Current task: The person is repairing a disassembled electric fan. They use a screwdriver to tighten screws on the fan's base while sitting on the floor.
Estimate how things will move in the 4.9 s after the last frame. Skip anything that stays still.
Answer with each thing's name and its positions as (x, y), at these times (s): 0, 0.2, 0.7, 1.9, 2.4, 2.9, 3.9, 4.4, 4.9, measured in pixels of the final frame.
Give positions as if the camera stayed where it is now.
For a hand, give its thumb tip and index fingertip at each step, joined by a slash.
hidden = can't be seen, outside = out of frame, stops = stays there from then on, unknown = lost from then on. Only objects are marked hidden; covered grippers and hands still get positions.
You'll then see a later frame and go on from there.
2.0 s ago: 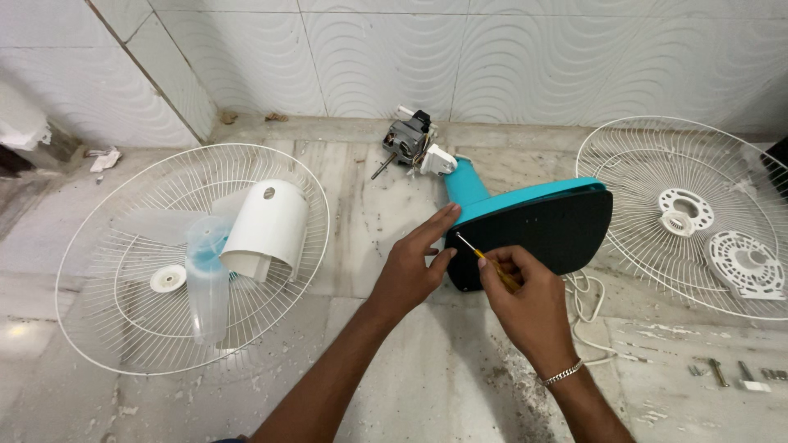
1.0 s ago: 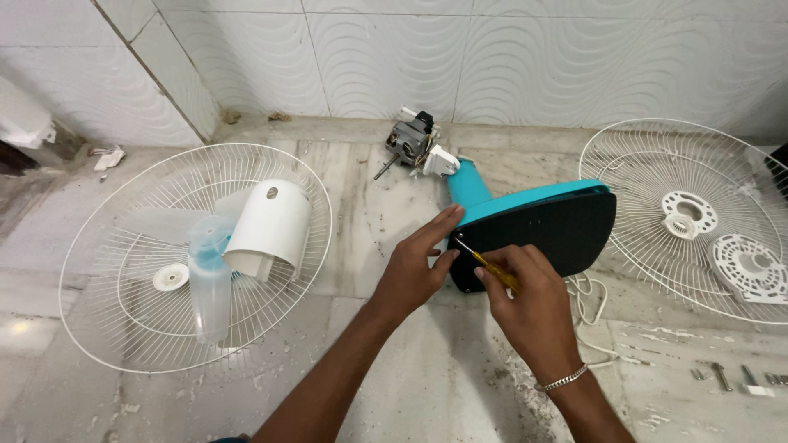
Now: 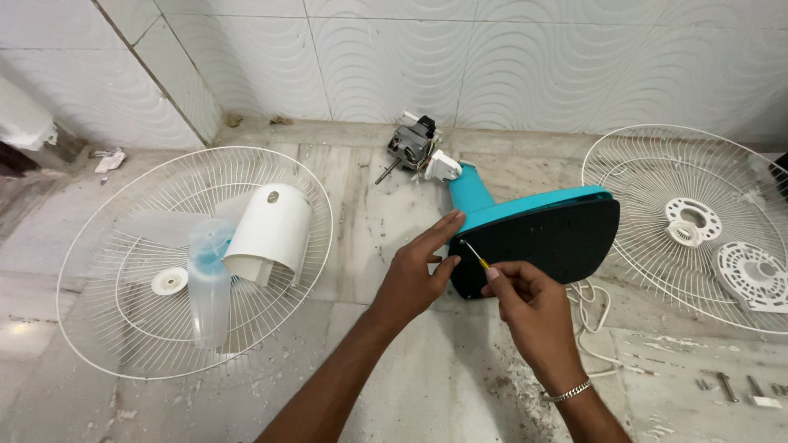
yellow-handled screwdriver: (488, 267) (486, 272) (487, 271) (489, 267) (485, 274) (484, 267) (515, 297) (520, 350) (517, 349)
right hand: (492, 272)/(486, 273) (496, 270)/(481, 283) (496, 267)/(480, 281) (493, 274)/(493, 276) (493, 269)/(478, 285) (492, 266)/(481, 276) (512, 311)/(525, 313) (509, 339)/(521, 335) (493, 291)/(508, 293)

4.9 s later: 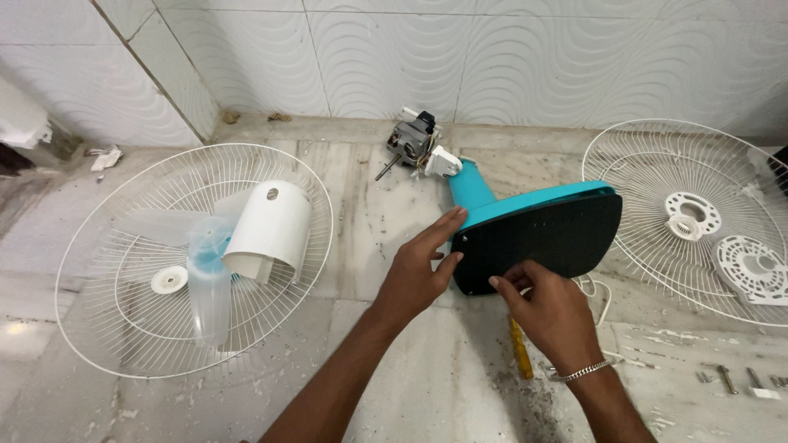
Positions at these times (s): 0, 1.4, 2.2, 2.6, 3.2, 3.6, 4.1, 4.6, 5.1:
small silver screw: (464, 239) (462, 240) (467, 243) (512, 262) (571, 272) (580, 272) (707, 281) (747, 371) hidden
right hand: (494, 285)/(510, 288) (461, 242)/(468, 244) (469, 248)/(475, 247) (517, 271)/(519, 268) (578, 278)/(583, 267) (589, 283)/(590, 269) (721, 292)/(723, 277) (761, 379)/(764, 373) (697, 387)/(698, 380)

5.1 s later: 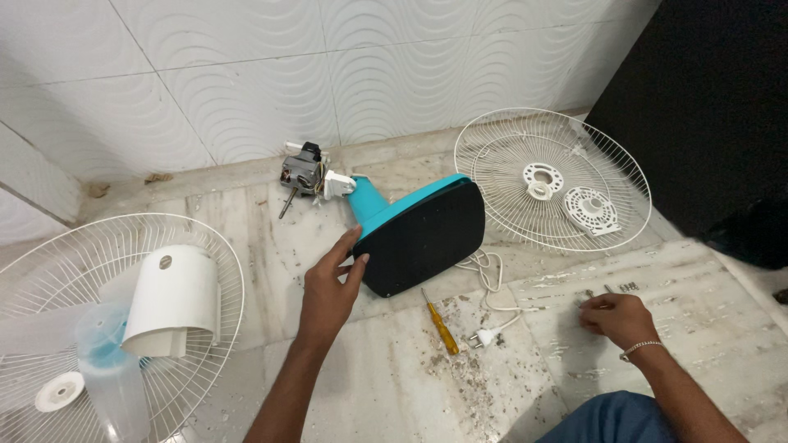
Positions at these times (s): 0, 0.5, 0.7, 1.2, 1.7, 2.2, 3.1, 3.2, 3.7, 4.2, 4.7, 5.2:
right hand: (582, 314)/(583, 308) (575, 312)/(579, 308) (575, 311)/(579, 309) (591, 313)/(590, 306) (584, 310)/(586, 305) (581, 310)/(586, 307) (585, 308)/(590, 307) (586, 308)/(591, 305) (588, 300)/(587, 294) (493, 287)/(495, 280) (442, 284)/(449, 285) (439, 331)/(455, 322)

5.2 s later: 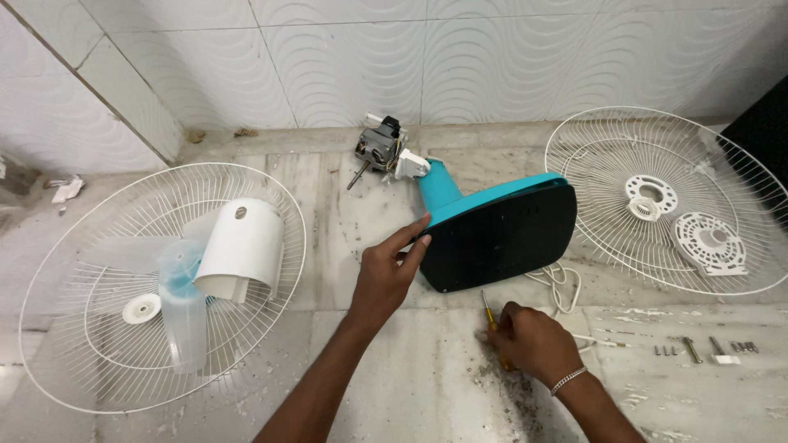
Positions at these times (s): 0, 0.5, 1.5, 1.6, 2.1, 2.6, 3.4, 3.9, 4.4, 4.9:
yellow-handled screwdriver: (495, 331) (505, 277) (560, 259) (562, 260) (568, 261) (532, 279) (508, 289) (557, 264) (503, 230) (492, 243)
teal fan stand with black base and motor: (497, 231) (492, 234) (495, 239) (497, 239) (501, 234) (483, 229) (471, 231) (473, 244) (472, 251) (472, 252)
left hand: (428, 238)/(429, 215) (426, 240)/(426, 216) (438, 266)/(413, 226) (439, 280)/(418, 244) (433, 260)/(426, 246) (432, 234)/(406, 192) (439, 246)/(410, 194) (433, 252)/(415, 201) stops
right hand: (488, 337)/(508, 332) (508, 291)/(506, 283) (534, 250)/(573, 215) (536, 249)/(572, 217) (538, 250)/(570, 234) (509, 266)/(514, 286) (485, 278)/(486, 305) (528, 263)/(539, 285) (505, 253)/(509, 215) (487, 257)/(491, 229)

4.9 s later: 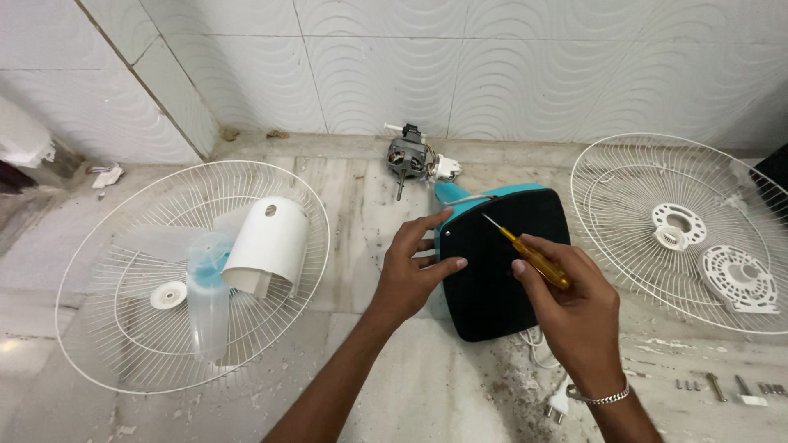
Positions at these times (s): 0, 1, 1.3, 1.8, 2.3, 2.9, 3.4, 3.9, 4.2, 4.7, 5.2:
yellow-handled screwdriver: (527, 252) (499, 265) (495, 267) (486, 266) (488, 254) (488, 251) (473, 237) (469, 233) (466, 231) (478, 224) (491, 220)
teal fan stand with black base and motor: (501, 262) (507, 260) (506, 260) (505, 261) (504, 258) (503, 258) (492, 242) (490, 238) (493, 234) (496, 234) (503, 233)
left hand: (465, 264)/(450, 211) (468, 266)/(453, 211) (468, 266)/(453, 211) (468, 266)/(454, 212) (465, 260)/(450, 206) (466, 264)/(446, 202) (453, 245)/(434, 189) (448, 242)/(417, 193) (453, 253)/(424, 194) (465, 263)/(430, 202) (471, 268)/(439, 200)
right hand: (518, 267)/(524, 241) (491, 279)/(495, 254) (488, 278)/(490, 251) (475, 280)/(481, 253) (484, 259)/(503, 242) (483, 257)/(495, 240) (468, 245)/(476, 227) (466, 241)/(470, 228) (460, 237)/(471, 221) (473, 232)/(488, 220) (488, 227)/(498, 211)

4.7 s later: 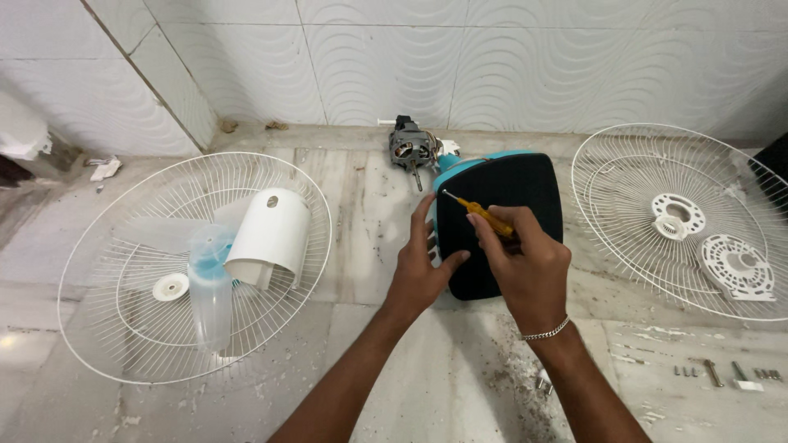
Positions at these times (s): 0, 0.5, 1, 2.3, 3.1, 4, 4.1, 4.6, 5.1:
yellow-handled screwdriver: (480, 213) (493, 209) (489, 205) (491, 196) (501, 200) (494, 198) (499, 195) (526, 194) (502, 204)
left hand: (467, 252)/(431, 192) (473, 258)/(440, 189) (468, 257)/(436, 189) (469, 251)/(439, 187) stops
right hand: (475, 221)/(491, 208) (490, 216)/(500, 200) (486, 218)/(495, 196) (511, 214)/(496, 194) (502, 202)/(509, 196) (516, 215)/(497, 192) (519, 208)/(505, 190) (526, 192)/(527, 184) (499, 207)/(503, 193)

